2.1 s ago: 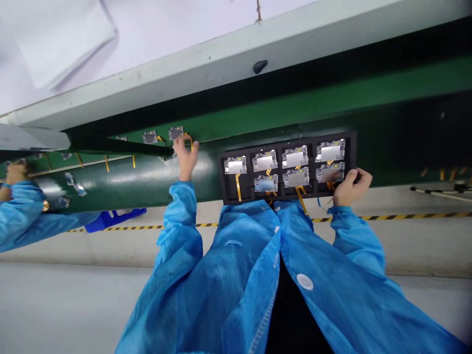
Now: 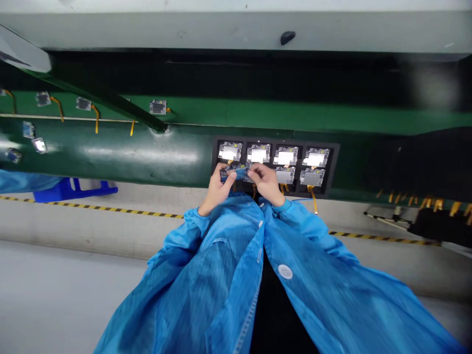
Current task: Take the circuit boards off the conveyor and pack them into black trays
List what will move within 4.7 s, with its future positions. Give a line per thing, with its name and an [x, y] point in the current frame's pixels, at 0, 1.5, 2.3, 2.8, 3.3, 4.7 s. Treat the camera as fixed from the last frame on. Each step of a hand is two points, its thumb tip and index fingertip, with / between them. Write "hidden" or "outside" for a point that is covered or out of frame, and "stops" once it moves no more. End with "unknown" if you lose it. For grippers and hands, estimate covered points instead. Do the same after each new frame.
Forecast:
black tray filled with circuit boards: [274, 167] [272, 164] [271, 162] [276, 163] [313, 165] outside
circuit board with orange ribbon: [237, 173] [230, 171] [230, 167] [234, 168] [281, 171] outside
left hand: [237, 172]/[231, 170] [216, 168]/[211, 158] [233, 171]/[210, 153] [231, 162]/[212, 151] [239, 147]/[236, 135] outside
right hand: [244, 169]/[249, 175] [322, 170]/[325, 173] [323, 172]/[324, 171] [328, 171]/[328, 170] [388, 187]/[362, 180] [330, 202]/[329, 202]

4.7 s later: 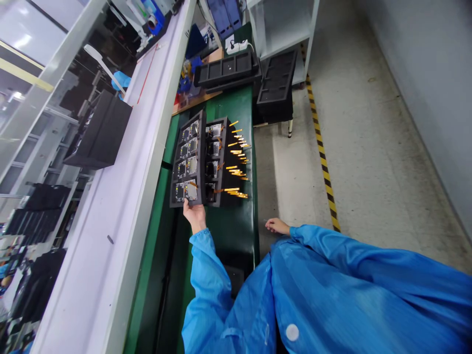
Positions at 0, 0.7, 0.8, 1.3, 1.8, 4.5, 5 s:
black tray filled with circuit boards: [189, 159] [202, 159] [202, 159] [205, 157] [206, 165] stops
circuit board with orange ribbon: [191, 191] [203, 189] [203, 189] [206, 189] [209, 194] stops
circuit board with orange ribbon: outside outside outside outside outside hidden [207, 288]
left hand: [184, 194]/[187, 186] [193, 193]/[196, 186] [193, 192]/[196, 186] [197, 193]/[197, 196] [232, 216]/[230, 217] unknown
right hand: [265, 226]/[266, 228] [266, 225]/[267, 227] [267, 225]/[267, 227] [269, 227]/[271, 228] [267, 233]/[270, 231] [253, 249]/[256, 243] [202, 290]/[208, 280]

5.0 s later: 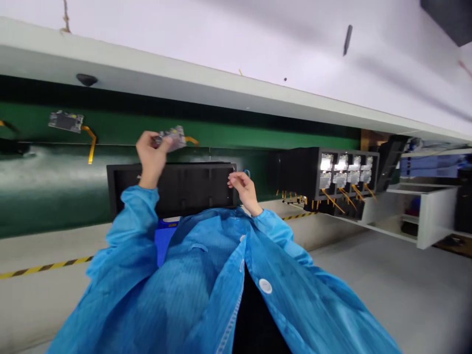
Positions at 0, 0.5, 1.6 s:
circuit board with orange ribbon: [171, 139] [222, 183] [222, 175]
left hand: [171, 138]/[160, 139] [220, 185]/[208, 185] [221, 174]/[219, 177]

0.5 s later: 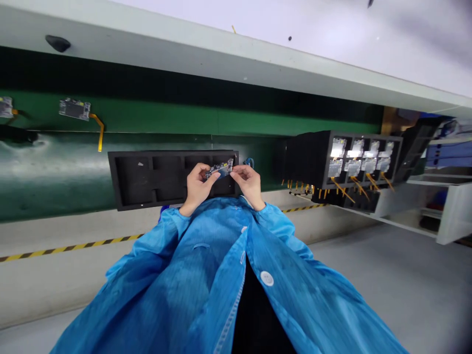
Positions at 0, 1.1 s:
left hand: [220, 171]/[208, 172] [223, 162]/[221, 165]

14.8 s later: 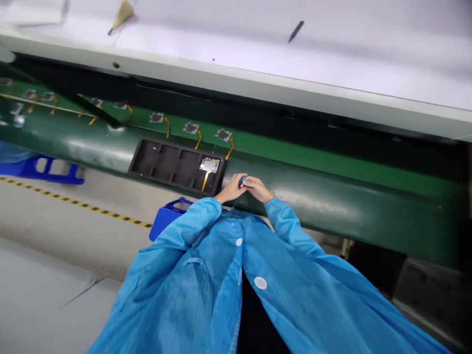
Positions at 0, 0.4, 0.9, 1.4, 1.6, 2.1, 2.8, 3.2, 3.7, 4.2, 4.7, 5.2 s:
circuit board with orange ribbon: [223, 135] [223, 135] [223, 135] [223, 135] [223, 135] [238, 134] [242, 137] [234, 165] [232, 179] [212, 178] [203, 179] [207, 181]
left hand: [245, 188]/[246, 177] [251, 184]/[249, 173] [251, 177]/[248, 178] [255, 177]/[252, 181] [258, 181]/[256, 183] [243, 143]/[241, 142] [241, 139]/[238, 137] [234, 167]/[228, 165] [234, 180]/[225, 183] [214, 179]/[211, 178] [202, 182]/[201, 179] [203, 184]/[200, 173]
right hand: [241, 181]/[242, 182] [253, 176]/[252, 170] [248, 169]/[248, 162] unknown

